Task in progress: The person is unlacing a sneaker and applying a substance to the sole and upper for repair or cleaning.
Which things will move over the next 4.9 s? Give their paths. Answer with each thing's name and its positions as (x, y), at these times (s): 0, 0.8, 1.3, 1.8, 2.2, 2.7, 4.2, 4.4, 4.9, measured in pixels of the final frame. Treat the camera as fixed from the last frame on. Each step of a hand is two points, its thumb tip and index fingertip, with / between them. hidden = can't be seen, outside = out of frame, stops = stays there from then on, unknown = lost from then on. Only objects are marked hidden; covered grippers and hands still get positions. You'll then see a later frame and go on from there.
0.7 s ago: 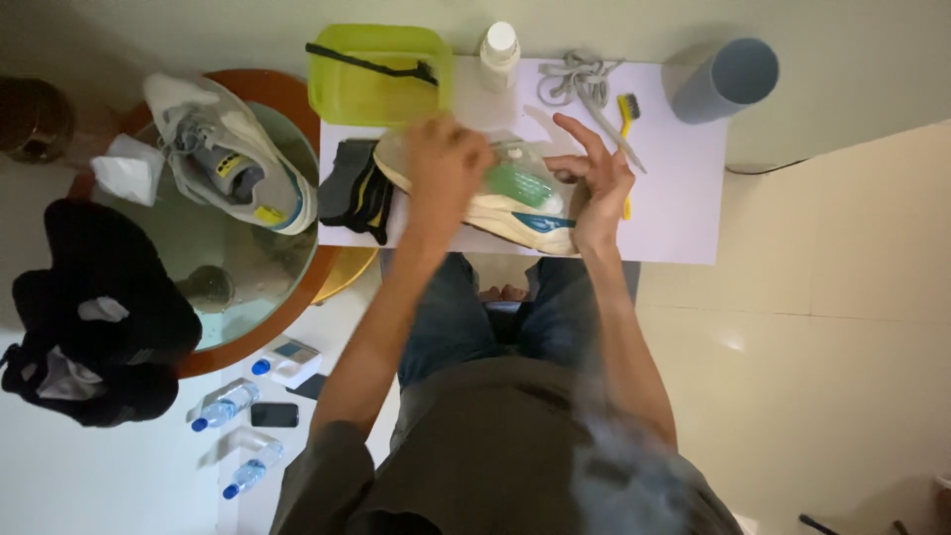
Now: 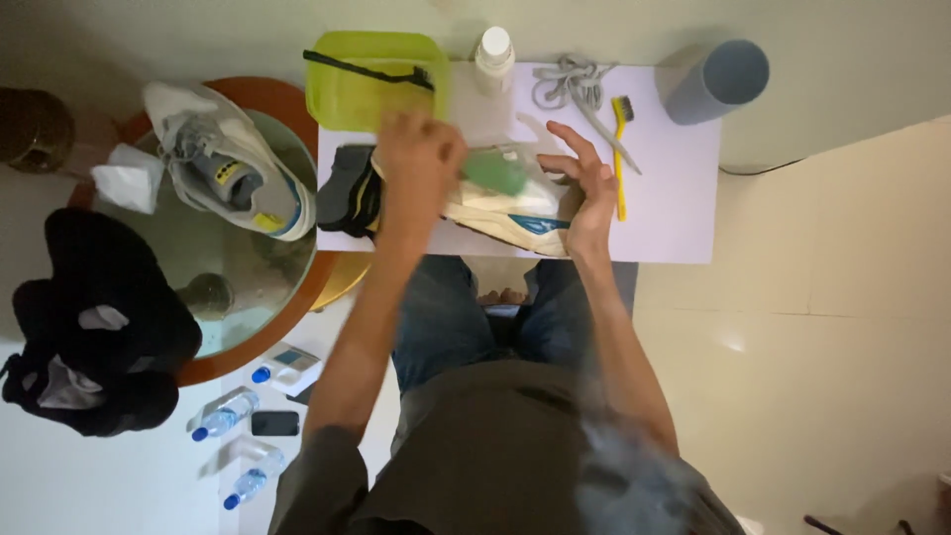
green scrub brush: (481, 169) (422, 138) (399, 95) (437, 110) (471, 164) (491, 174) (493, 198) (516, 202) (539, 204)
left hand: (530, 146)/(513, 161) (390, 114)/(386, 125) (380, 78)/(367, 91) (405, 100)/(422, 101) (461, 138)/(434, 147) (482, 157)/(456, 157) (477, 178)/(452, 197) (494, 190)/(466, 202) (530, 186)/(505, 191)
right hand: (612, 166)/(555, 123) (620, 168)/(564, 130) (609, 168)/(559, 133) (614, 166)/(561, 131) (618, 168)/(564, 125) (627, 161)/(568, 118) (633, 157)/(570, 114) (631, 159)/(568, 112) (625, 161)/(567, 113)

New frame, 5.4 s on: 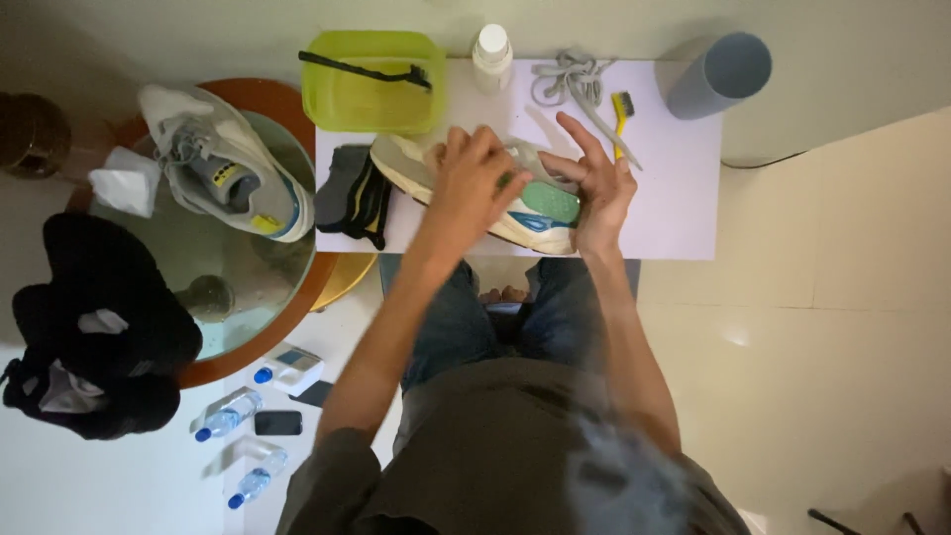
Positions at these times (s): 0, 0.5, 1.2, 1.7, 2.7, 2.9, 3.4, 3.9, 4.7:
green scrub brush: (536, 195) (500, 174) (534, 196) (540, 202) (494, 169) (518, 185) (538, 202) (537, 204) (538, 223)
left hand: (533, 177)/(510, 181) (499, 153)/(475, 158) (529, 168)/(515, 169) (538, 179)/(511, 173) (484, 149)/(468, 146) (507, 166)/(497, 162) (539, 186)/(516, 173) (542, 182)/(519, 177) (542, 203)/(518, 198)

